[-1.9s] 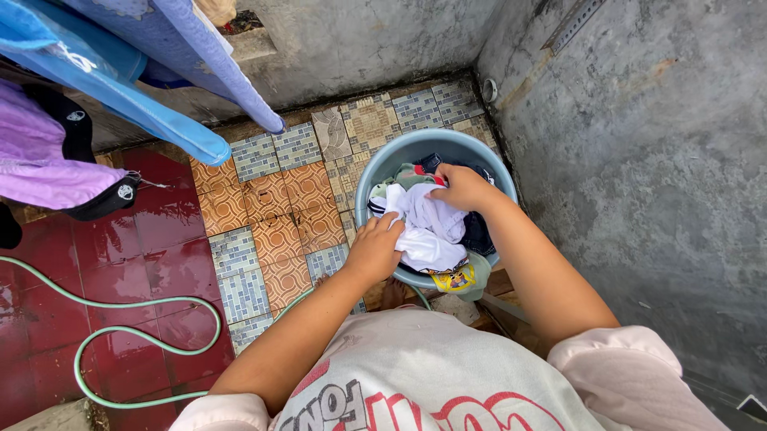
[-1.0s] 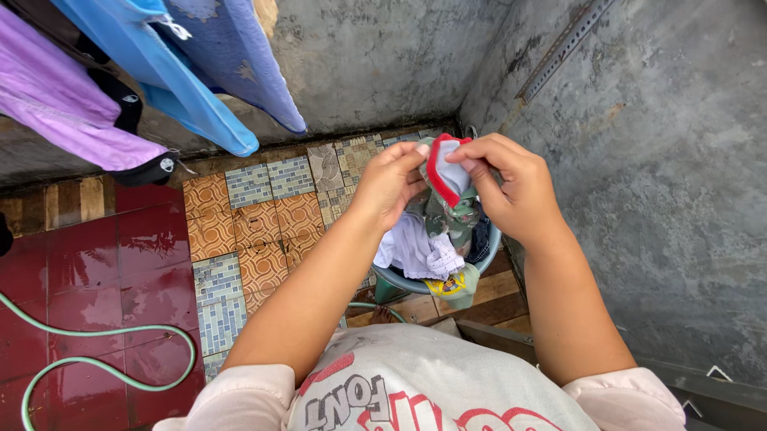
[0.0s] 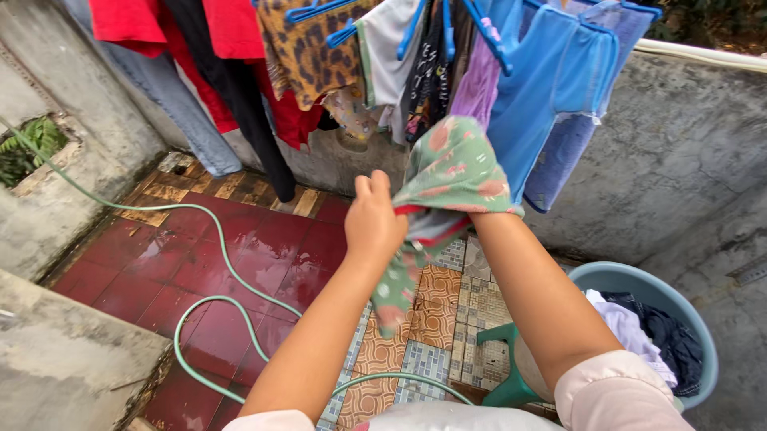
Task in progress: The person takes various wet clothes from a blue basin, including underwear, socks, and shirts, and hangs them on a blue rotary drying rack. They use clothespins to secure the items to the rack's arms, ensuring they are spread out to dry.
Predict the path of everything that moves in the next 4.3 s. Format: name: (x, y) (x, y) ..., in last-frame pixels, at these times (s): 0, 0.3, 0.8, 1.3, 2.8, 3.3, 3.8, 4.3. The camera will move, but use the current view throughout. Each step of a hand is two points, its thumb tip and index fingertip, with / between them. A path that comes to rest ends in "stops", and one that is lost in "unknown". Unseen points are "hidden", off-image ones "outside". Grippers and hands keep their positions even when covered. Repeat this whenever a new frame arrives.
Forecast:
green patterned shirt with red collar: (443, 192) (412, 150) (384, 241) (372, 187) (419, 242) (392, 222) (297, 133) (346, 104)
left hand: (394, 211)/(385, 188) (329, 214)/(311, 199) (346, 177)/(348, 165) (339, 175)/(386, 153) (400, 260)/(390, 253) (378, 208)/(391, 195) (298, 109)/(322, 106) (320, 34)/(338, 38)
right hand: (471, 151)/(460, 149) (443, 147)/(431, 147) (397, 215)/(376, 217) (451, 177)/(445, 174) (504, 153)/(505, 153) (364, 89)/(359, 84) outside outside

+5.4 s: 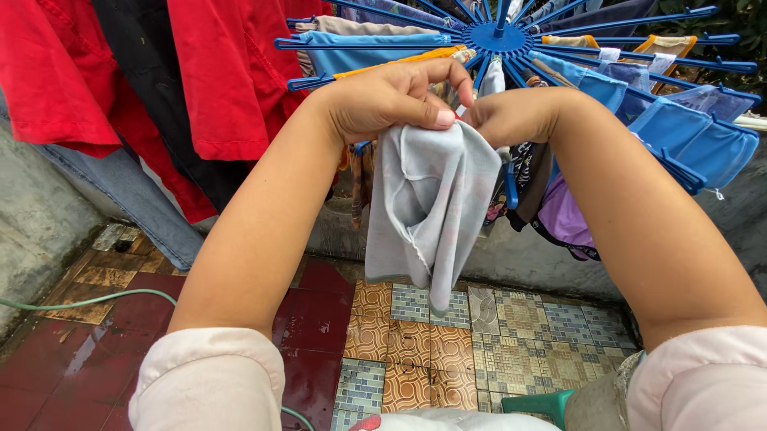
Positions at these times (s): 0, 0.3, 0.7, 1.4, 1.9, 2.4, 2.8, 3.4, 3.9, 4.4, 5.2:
green patterned shirt with red collar: (431, 204) (430, 193) (439, 185) (428, 165) (444, 164) (460, 150) (431, 152) (412, 163) stops
blue rotary drying rack: (499, 38) (499, 38) (499, 38) (499, 38) (499, 38) (492, 37) (484, 32) (514, 26) (489, 39) (483, 43) (522, 38)
left hand: (448, 125)/(465, 104) (457, 88)/(460, 73) (448, 100)/(449, 98) (410, 147)/(410, 132) (428, 171)/(411, 125) (445, 168)/(435, 161) (413, 185)/(400, 179) (527, 147)/(507, 102) (498, 108)/(466, 101) (472, 108)/(465, 101) (461, 80)/(472, 77)
right hand: (458, 145)/(445, 147) (486, 101)/(457, 125) (466, 112)/(468, 111) (426, 126)/(413, 113) (463, 126)/(441, 112) (478, 72)/(465, 66) (456, 100)/(446, 88) (593, 127)/(611, 82) (570, 102)/(572, 67) (469, 28)/outside (510, 1)/(511, 14)

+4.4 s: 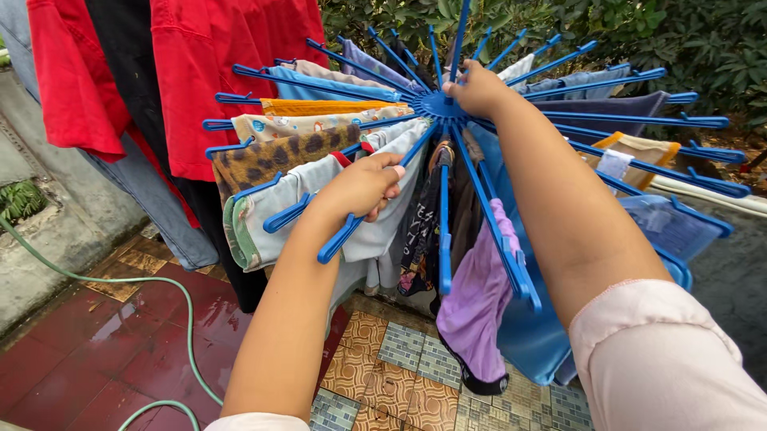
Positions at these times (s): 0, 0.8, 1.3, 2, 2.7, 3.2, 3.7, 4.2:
blue rotary drying rack: (446, 105) (485, 106) (474, 101) (492, 115) (523, 123) stops
left hand: (401, 172)/(407, 162) (397, 143)/(416, 140) (327, 134)/(367, 123) (422, 280)/(416, 267) (404, 267)/(373, 261) (639, 405)/(672, 356) outside outside
right hand: (446, 86)/(465, 59) (492, 65)/(496, 76) (569, 140)/(591, 113) (504, 221)/(506, 202) (705, 316)/outside outside/(666, 422) outside outside

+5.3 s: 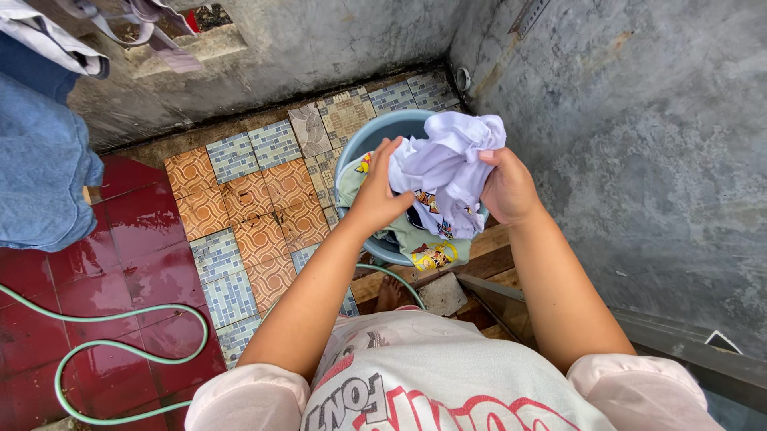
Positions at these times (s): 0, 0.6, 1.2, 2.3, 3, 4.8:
small white tank top: (453, 162) (325, 67) (51, 14) (73, 55) outside (14, 172)
left hand: (407, 190)/(399, 150) (297, 30)/(305, 9) outside outside unknown
right hand: (486, 152)/(460, 135) outside/(301, 17) outside outside unknown

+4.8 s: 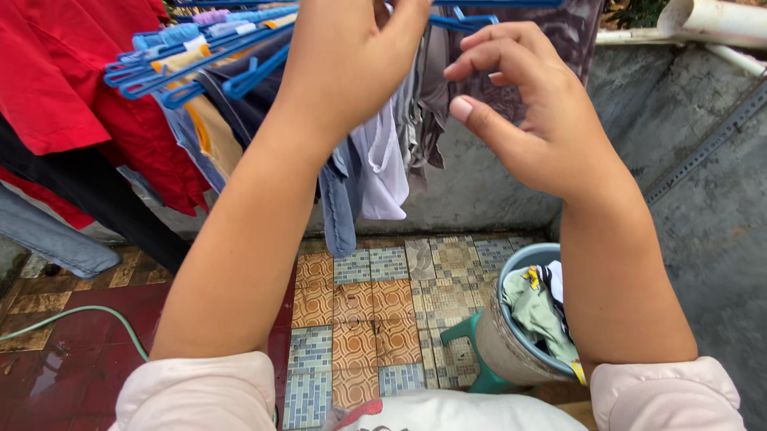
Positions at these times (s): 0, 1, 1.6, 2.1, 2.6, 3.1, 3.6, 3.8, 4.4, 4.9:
white cartoon shirt with navy trim: (555, 281) (581, 297) (559, 269) (562, 265) (568, 261) (573, 254) stops
pale green sweatshirt with yellow print: (537, 311) (553, 340) (593, 319) (590, 314) (593, 312) (598, 296) (572, 307) stops
small blue pants: hidden hidden hidden (504, 347) (533, 354) (554, 313) (616, 246) (614, 229) (504, 266) (383, 297)
right hand: (458, 110)/(461, 78) (614, 309)/(618, 287) (624, 302)/(632, 287) (620, 301)/(624, 288) (618, 297)/(623, 285) (623, 295)/(640, 270) (597, 304)/(597, 281) (611, 276)/(603, 260) (541, 261)/(540, 249) (392, 306)/(390, 308)

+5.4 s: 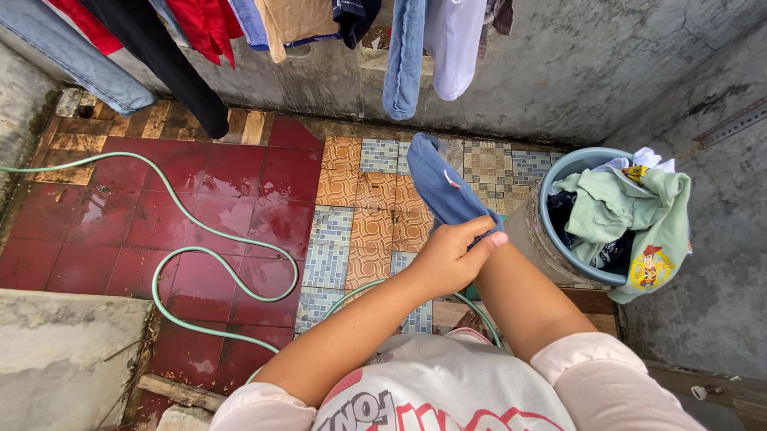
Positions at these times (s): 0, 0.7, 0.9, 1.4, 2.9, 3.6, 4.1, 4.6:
small blue pants: (446, 189) (441, 189) (421, 207) (422, 189) (488, 178) (587, 112) (631, 72) outside
left hand: (496, 234)/(488, 236) (394, 198)/(401, 202) (379, 190)/(392, 195) (399, 167)/(410, 163) (515, 206)/(511, 206) (508, 60)/(492, 65) outside outside
right hand: (420, 155)/(414, 158) (411, 177)/(422, 158) (415, 209)/(406, 203) (475, 183)/(484, 172) (439, 148)/(440, 133) (727, 119)/(732, 107) outside outside

